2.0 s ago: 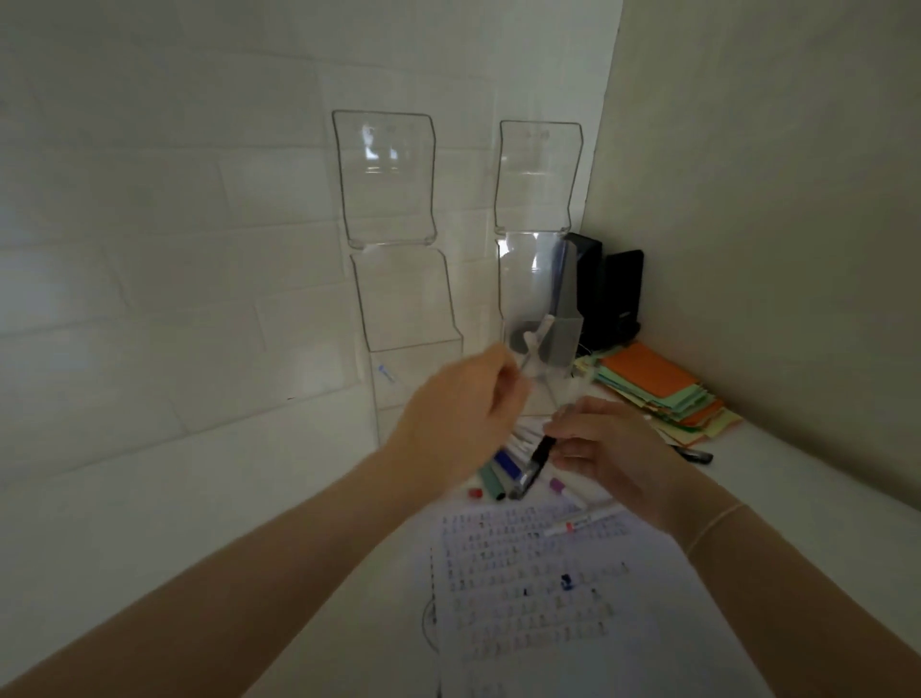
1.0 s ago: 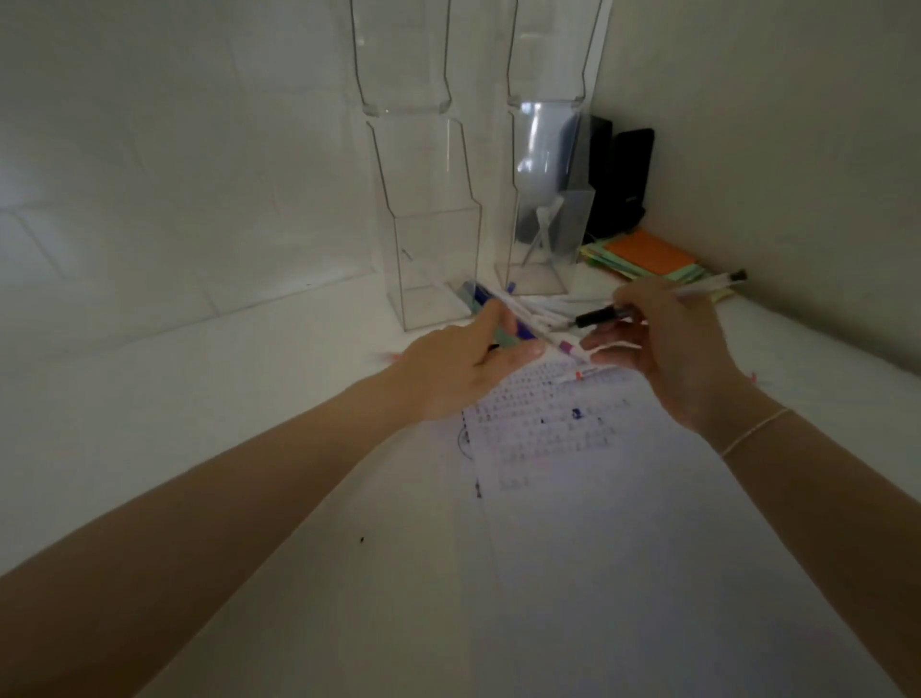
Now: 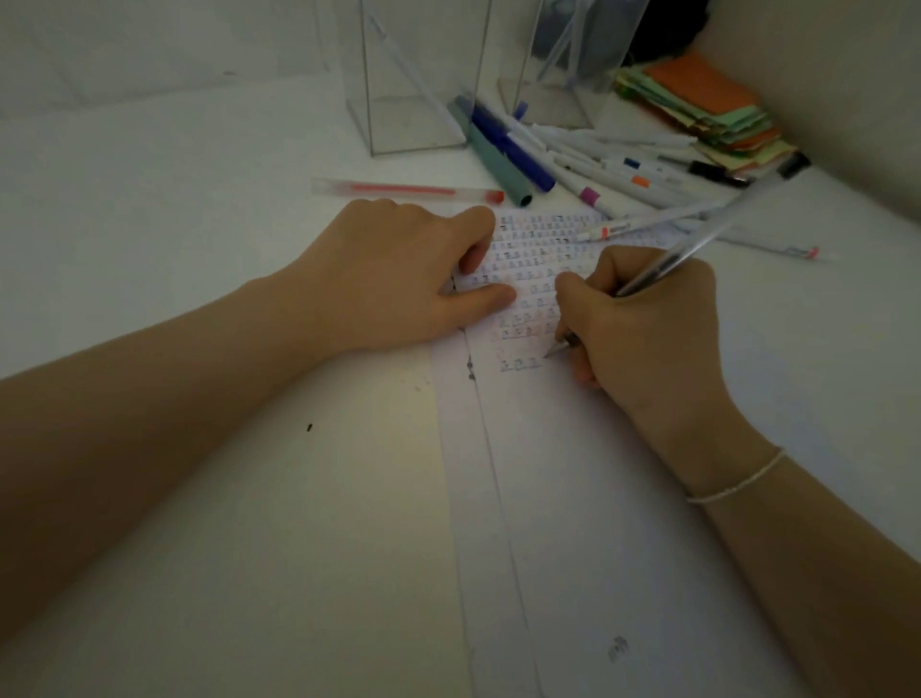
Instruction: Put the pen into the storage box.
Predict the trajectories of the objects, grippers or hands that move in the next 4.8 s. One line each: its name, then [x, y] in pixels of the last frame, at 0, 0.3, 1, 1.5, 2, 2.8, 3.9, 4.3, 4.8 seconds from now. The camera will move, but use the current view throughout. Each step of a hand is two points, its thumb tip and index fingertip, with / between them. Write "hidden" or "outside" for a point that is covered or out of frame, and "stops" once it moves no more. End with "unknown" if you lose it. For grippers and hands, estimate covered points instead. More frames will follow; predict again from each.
clear gel pen with black grip: [676, 256] [676, 255] [720, 283] [649, 293] [585, 257] [547, 115] [588, 22] stops
translucent red gel pen: [410, 191] [410, 191] [410, 191] [410, 191] [410, 191] [410, 191] [410, 191] [458, 191] [538, 111]
left hand: [512, 281]/[462, 257] [515, 282]/[461, 257] [476, 242]/[509, 226] [505, 258]/[542, 229] [508, 234]/[532, 247] [524, 18]/[518, 3] outside [400, 202]/[412, 190] [513, 118]/[508, 132]
right hand: [566, 277]/[578, 318] [565, 278]/[577, 316] [632, 208]/[628, 225] [599, 227]/[583, 246] [697, 165]/[649, 223] [619, 67]/[594, 141] [592, 157]/[580, 134] [532, 162]/[515, 152] [564, 85]/[565, 79]

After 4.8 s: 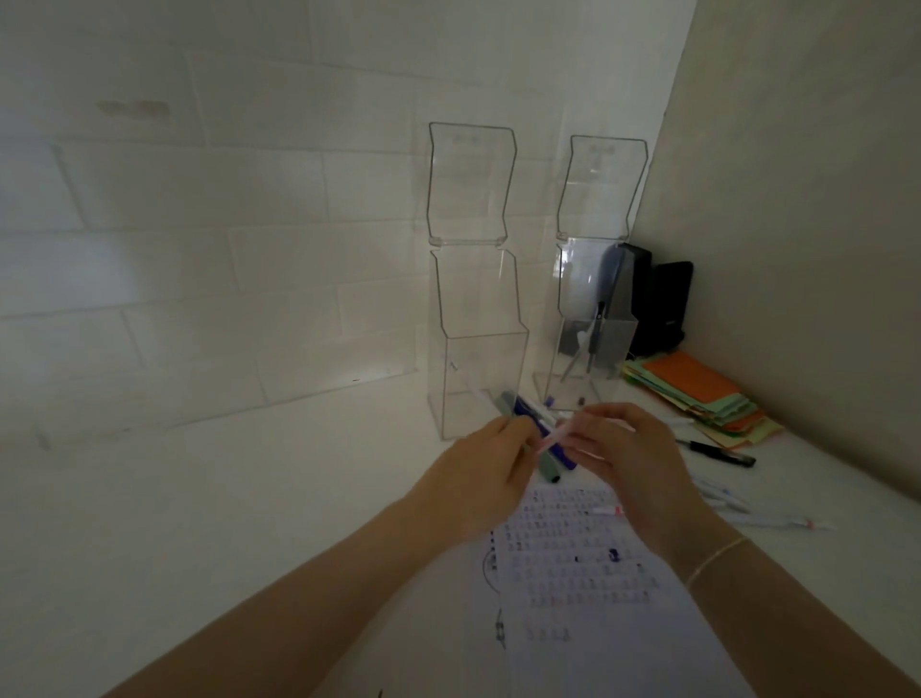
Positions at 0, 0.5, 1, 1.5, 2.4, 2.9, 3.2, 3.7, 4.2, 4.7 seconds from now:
translucent red gel pen: [554, 436] [604, 445] [638, 437] [715, 517] [677, 565] [669, 567] [683, 563] [697, 546] [680, 546] [662, 547]
left hand: [537, 443]/[535, 445] [580, 468]/[603, 482] [601, 464]/[604, 499] [560, 488]/[529, 491] [582, 533]/[518, 509] [583, 534]/[518, 510] [579, 506]/[535, 495] [589, 511]/[607, 486] [588, 520]/[608, 517] [589, 535]/[607, 519]
right hand: [571, 420]/[572, 413] [641, 383]/[629, 394] [578, 419]/[595, 457] [603, 504]/[611, 523] [584, 559]/[603, 603] [579, 562]/[599, 608] [580, 545]/[602, 591] [662, 494]/[651, 506] [652, 501]/[647, 529] [622, 504]/[619, 521]

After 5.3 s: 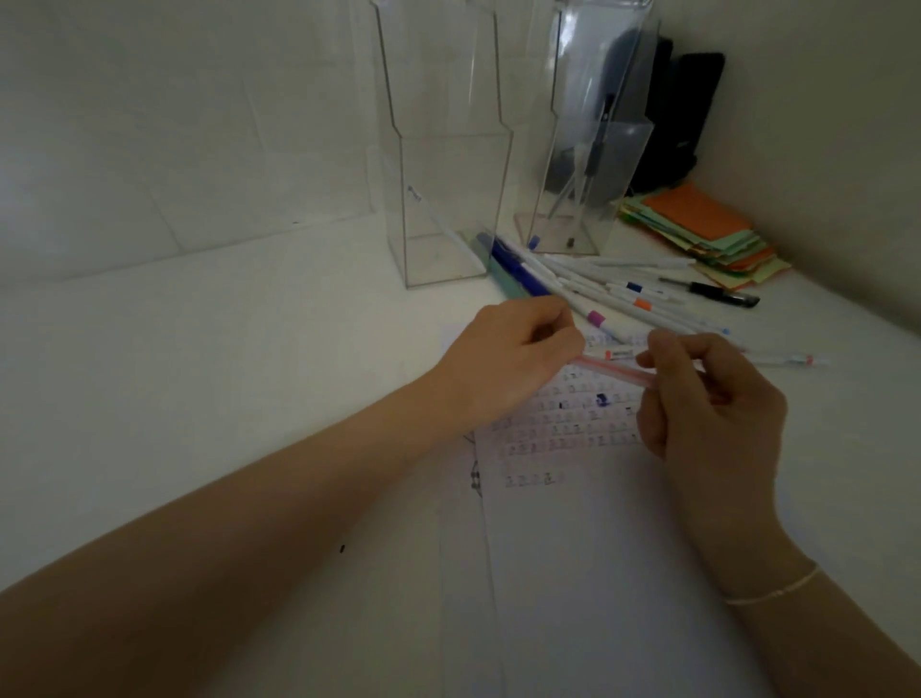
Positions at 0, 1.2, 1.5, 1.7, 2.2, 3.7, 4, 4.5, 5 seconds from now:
translucent red gel pen: [622, 373] [565, 181] stops
white pen with purple grip: [571, 298] [542, 278] [613, 234] [647, 229] [687, 301] [711, 323] [695, 388] [670, 408] [664, 402]
left hand: [573, 337]/[561, 361] [588, 134]/[579, 138] outside [624, 163]/[645, 131] [653, 320]/[652, 364] [639, 349]/[625, 382] [557, 340]/[553, 340] [545, 360]/[563, 358] [566, 368]/[556, 340]
right hand: [658, 330]/[646, 370] [571, 289]/[555, 270] [609, 241]/[605, 240] [639, 231]/[622, 225] [606, 293]/[652, 309] [655, 280]/[653, 334] [595, 359]/[604, 374] [601, 402]/[610, 435] [600, 397]/[615, 428]

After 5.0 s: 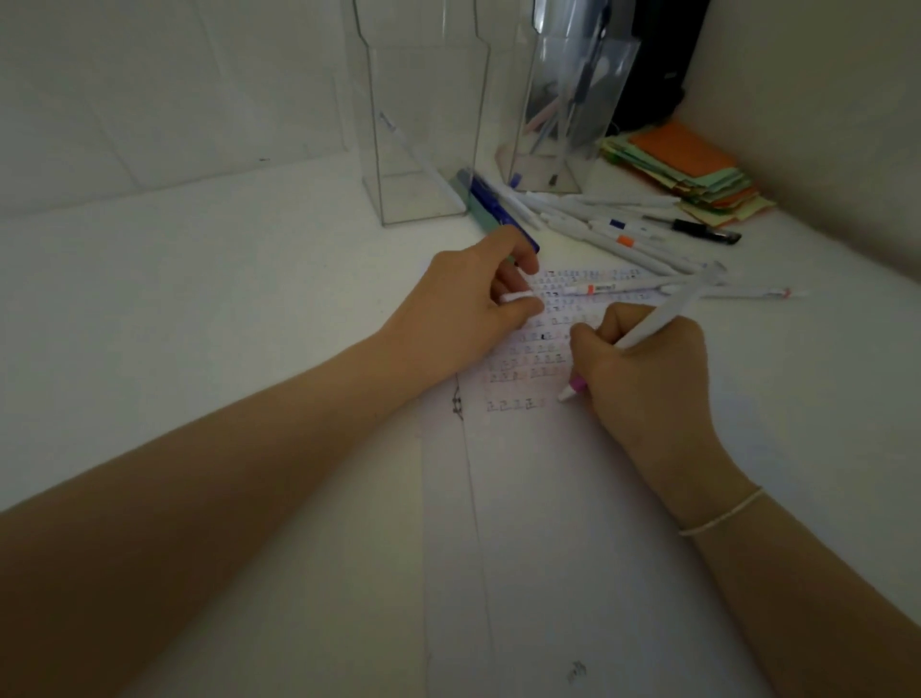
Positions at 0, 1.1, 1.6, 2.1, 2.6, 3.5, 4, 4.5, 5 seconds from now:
white pen with purple grip: [643, 330] [682, 326] [653, 315] [603, 341] outside hidden hidden hidden hidden
white click pen with red label: [734, 292] [734, 292] [734, 292] [734, 292] [734, 292] [734, 292] [751, 288] [767, 285] [720, 192]
left hand: [546, 298]/[537, 269] [556, 313]/[548, 303] [553, 302]/[557, 290] [554, 283]/[560, 316] [865, 256]/[838, 320] outside [691, 321]/[719, 321] [613, 300]/[609, 293] [694, 271]/[660, 216]
right hand: [580, 326]/[595, 357] [638, 275]/[635, 301] [661, 267]/[622, 294] [580, 289]/[564, 342] outside outside [792, 309]/[755, 263] [702, 271]/[684, 259] [771, 103]/[806, 92]

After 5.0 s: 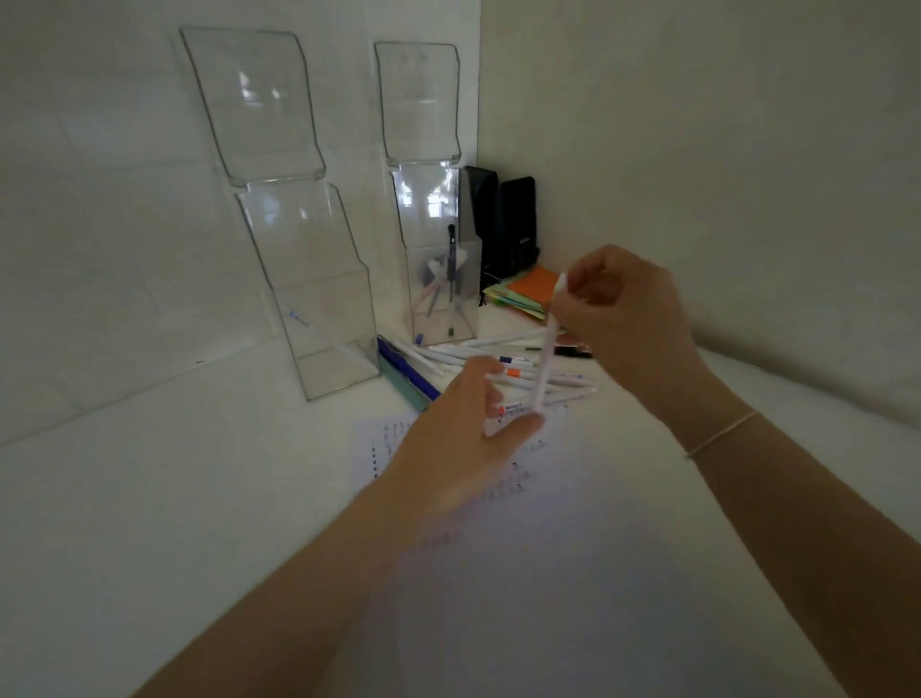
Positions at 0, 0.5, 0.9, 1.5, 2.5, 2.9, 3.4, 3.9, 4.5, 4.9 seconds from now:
white click pen with red label: [548, 345] [481, 394] [564, 396] [543, 419] [554, 441] [552, 441] [580, 426] [503, 363] [405, 180] [321, 285]
left hand: [542, 409]/[514, 368] [495, 370]/[518, 397] [471, 410]/[478, 443] [445, 447]/[431, 441] [438, 452]/[452, 420] [436, 451]/[450, 419] [449, 438]/[451, 419] [456, 427]/[465, 441] [380, 381]/[372, 350] [404, 418]/[392, 376]
right hand: [552, 294]/[565, 290] [445, 412]/[452, 382] [553, 310]/[567, 365] [466, 425]/[478, 412] [477, 460]/[497, 488] [473, 466]/[491, 495] [488, 419]/[514, 454] [493, 354]/[521, 287] [386, 161]/[429, 71] [290, 270]/[283, 244]

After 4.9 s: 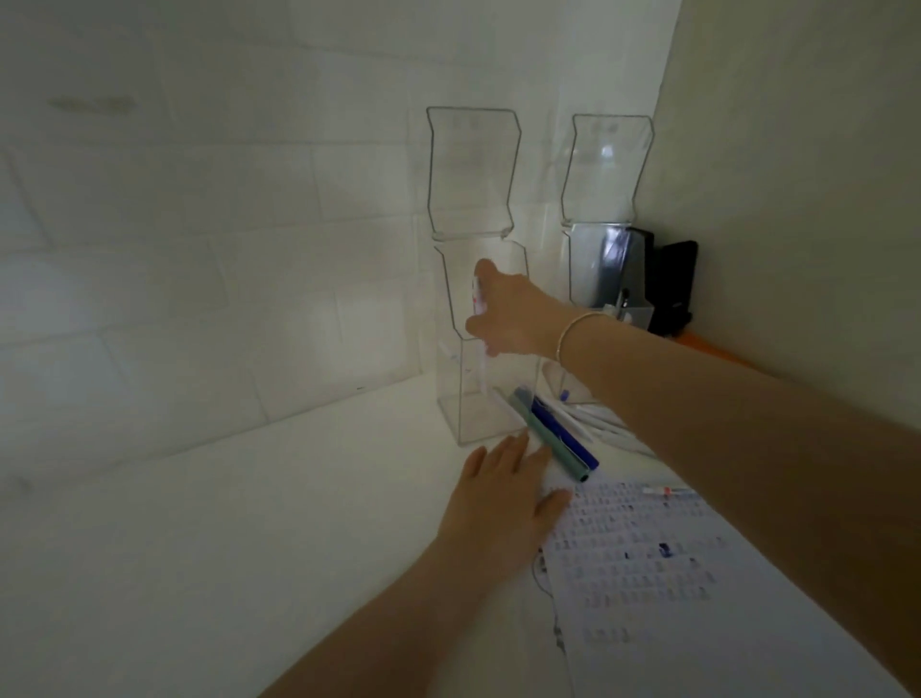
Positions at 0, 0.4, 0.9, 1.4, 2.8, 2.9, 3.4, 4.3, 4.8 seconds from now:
white click pen with red label: [481, 331] [472, 383] stops
teal fountain pen: [551, 440] [551, 440] [543, 429] [587, 392] [752, 450] [770, 512] [753, 571] [749, 570] [783, 589]
left hand: [565, 484]/[547, 434] [566, 485]/[548, 437] [568, 490]/[550, 446] [568, 482]/[536, 431] [605, 502]/[560, 494] [625, 528]/[576, 506] [639, 565]/[580, 523] [642, 571]/[582, 522] [637, 550]/[617, 547]
right hand: [471, 319]/[467, 293] [521, 233]/[526, 233] [544, 452]/[565, 430] [585, 368]/[595, 375] [689, 423]/[687, 425] [659, 505]/[676, 501] [665, 556]/[690, 593] [667, 558]/[687, 591] [706, 527]/[708, 537]

